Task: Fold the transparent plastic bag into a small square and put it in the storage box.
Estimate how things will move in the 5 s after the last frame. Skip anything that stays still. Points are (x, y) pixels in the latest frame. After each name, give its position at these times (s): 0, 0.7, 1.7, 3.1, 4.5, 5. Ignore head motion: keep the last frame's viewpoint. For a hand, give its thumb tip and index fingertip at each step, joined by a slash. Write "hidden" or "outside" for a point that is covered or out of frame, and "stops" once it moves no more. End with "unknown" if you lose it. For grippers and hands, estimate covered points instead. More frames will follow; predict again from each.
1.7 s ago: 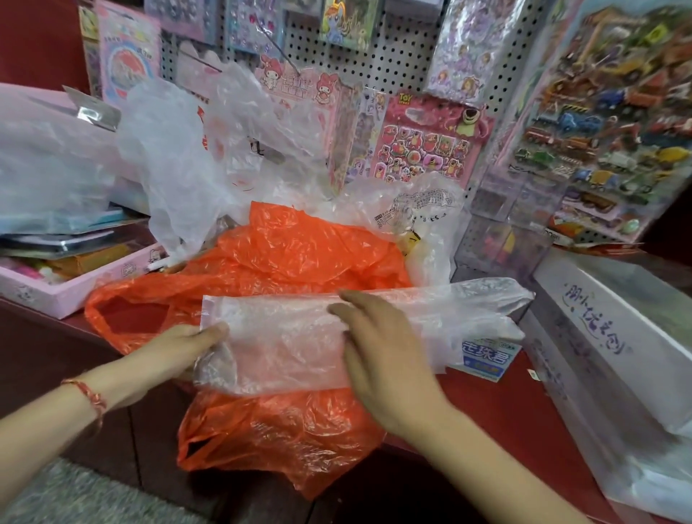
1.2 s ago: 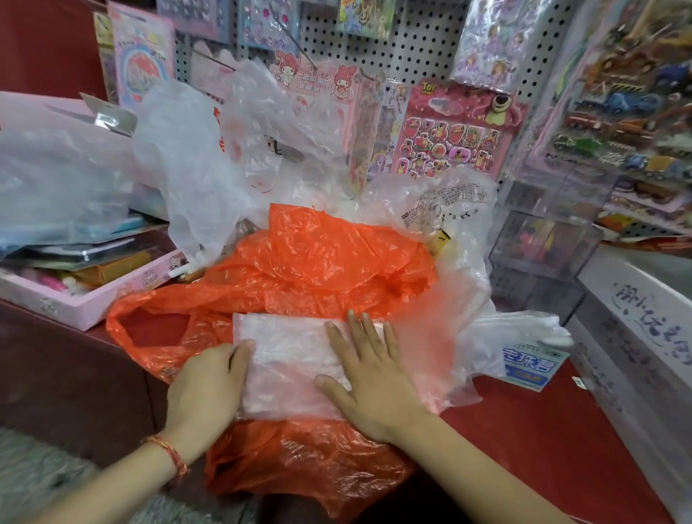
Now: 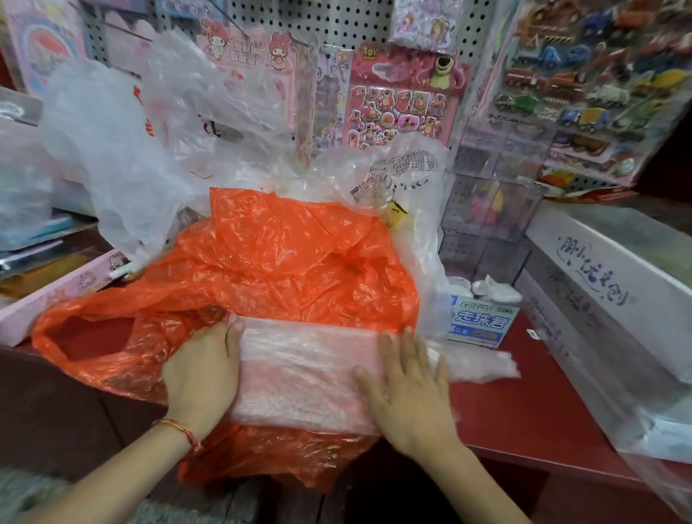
plain transparent plastic bag: (346, 373) (370, 367) (362, 359) (393, 377) (423, 393) (376, 381)
left hand: (236, 316)/(231, 317) (300, 391)/(299, 352) (252, 341)/(217, 386) (320, 409)/(306, 360) (285, 422)/(286, 420) unknown
right hand: (363, 378)/(384, 324) (310, 426)/(319, 355) (406, 343)/(441, 368) (472, 365)/(472, 351) (345, 433)/(322, 403) unknown

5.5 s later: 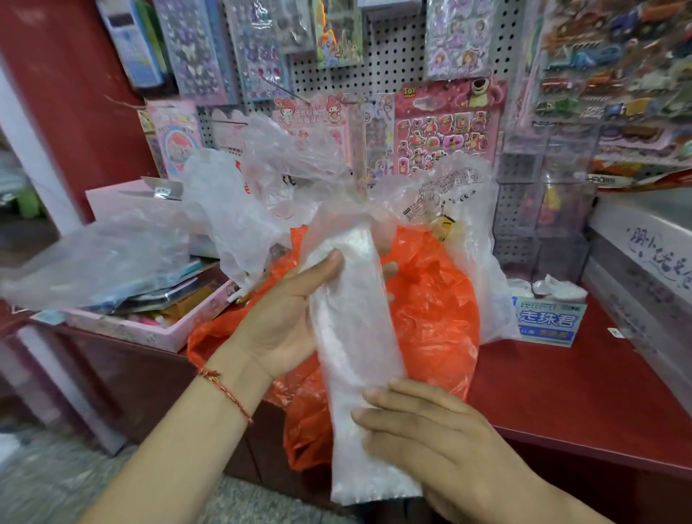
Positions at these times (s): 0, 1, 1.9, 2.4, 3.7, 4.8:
plain transparent plastic bag: (355, 340) (378, 323) (398, 333) (388, 328) (409, 334) (407, 356)
left hand: (350, 259)/(390, 257) (400, 370)/(416, 361) (392, 333)/(427, 356) (386, 334)/(403, 334) (409, 343)/(425, 345) (399, 333)/(435, 342)
right hand: (388, 441)/(356, 423) (387, 384)/(387, 368) (397, 369)/(395, 368) (426, 349)/(423, 331) (411, 348)/(422, 350) (414, 361)/(420, 351)

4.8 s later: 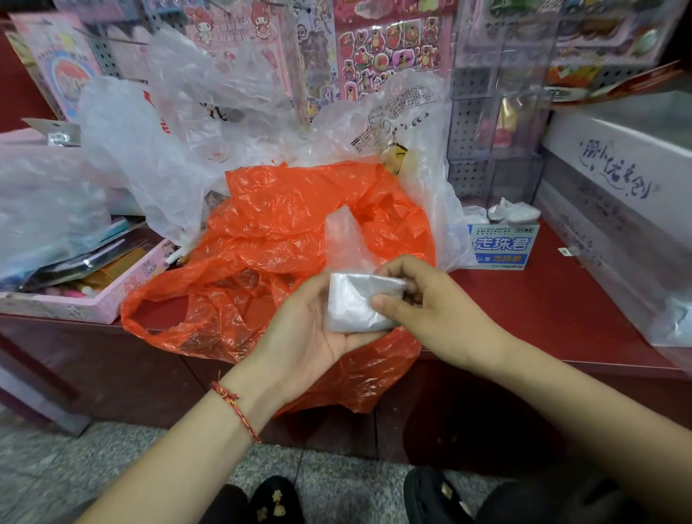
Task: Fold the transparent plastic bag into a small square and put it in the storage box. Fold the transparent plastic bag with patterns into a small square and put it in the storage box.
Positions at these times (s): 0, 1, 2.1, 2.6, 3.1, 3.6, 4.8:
plain transparent plastic bag: (359, 294) (328, 300) (368, 286) (444, 257) (513, 206) (520, 138) (514, 170)
left hand: (347, 270)/(388, 276) (340, 280)/(363, 281) (366, 271)/(383, 265) (431, 243)/(438, 263) (490, 208)/(498, 229) (479, 205)/(499, 199) (450, 205)/(469, 198)
right hand: (367, 298)/(371, 287) (365, 313)/(344, 302) (376, 291)/(370, 288) (439, 252)/(435, 253) (522, 203)/(522, 202) (549, 127)/(534, 132) (528, 148)/(516, 143)

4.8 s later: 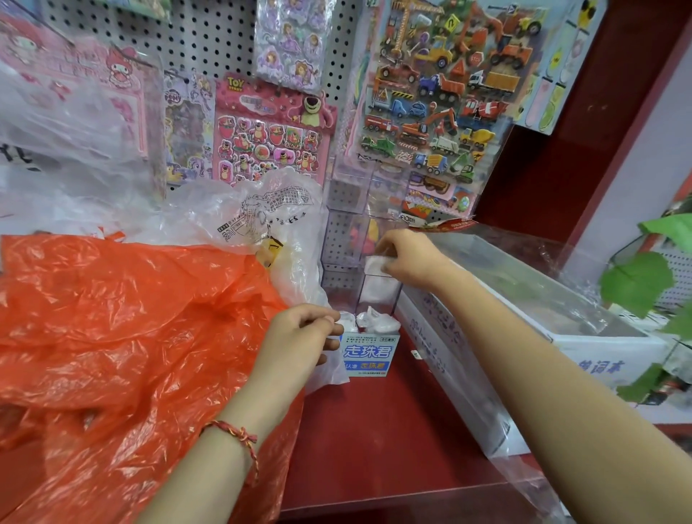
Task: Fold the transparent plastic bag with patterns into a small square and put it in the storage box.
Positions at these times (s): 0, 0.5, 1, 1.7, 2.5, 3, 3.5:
transparent plastic bag with yellow smiley print: (275, 236) (275, 236) (275, 236) (269, 219) (302, 49) (238, 161) (219, 260)
left hand: (324, 318)/(344, 315) (269, 322)/(287, 319) (103, 370)/(87, 301) (152, 373)/(152, 323) (181, 351)/(161, 303) (52, 217)/(130, 246) (28, 317)/(88, 260)
right hand: (390, 263)/(380, 255) (390, 270)/(371, 240) (204, 324)/(202, 266) (222, 235)/(238, 187) (316, 44)/(332, 13) (169, 251)/(190, 267) (330, 346)/(260, 265)

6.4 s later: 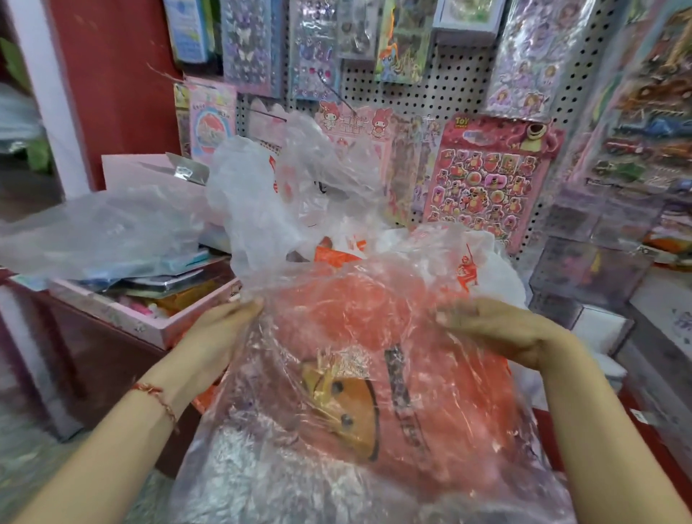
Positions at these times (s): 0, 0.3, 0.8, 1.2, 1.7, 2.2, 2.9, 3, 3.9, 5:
transparent plastic bag with yellow smiley print: (362, 400) (365, 387) (385, 391) (402, 394) (419, 408) (401, 403) (386, 397) (386, 397) (358, 399) (342, 383)
left hand: (263, 302)/(273, 301) (278, 298)/(272, 315) (268, 338)/(248, 347) (312, 296)/(313, 284) (286, 321)/(262, 328) (262, 296)/(268, 299) (274, 283)/(280, 280) (276, 283)/(282, 279) (249, 269)/(248, 261) (223, 250)/(235, 253)
right hand: (425, 334)/(421, 329) (454, 244)/(446, 252) (564, 250)/(578, 259) unknown

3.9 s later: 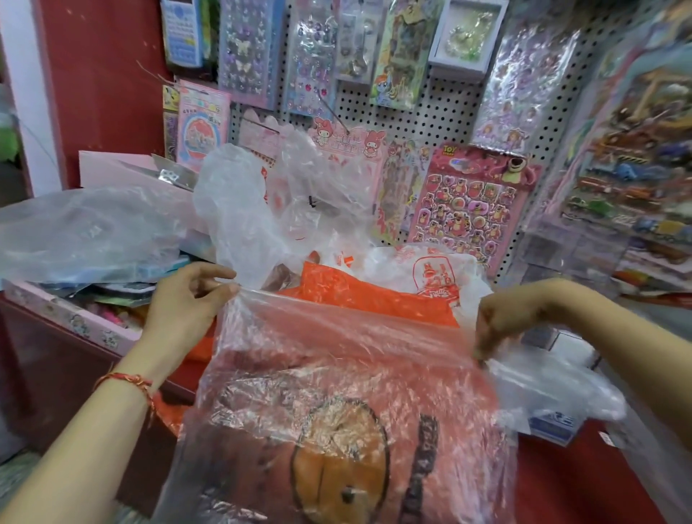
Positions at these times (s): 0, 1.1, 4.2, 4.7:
transparent plastic bag with yellow smiley print: (346, 421) (326, 403) (384, 419) (377, 383)
left hand: (238, 281)/(238, 273) (210, 260)/(222, 264) (215, 334)/(211, 366) (230, 321)/(238, 334)
right hand: (473, 358)/(474, 366) (450, 281)/(448, 261) (421, 438)/(414, 437) (520, 323)/(515, 330)

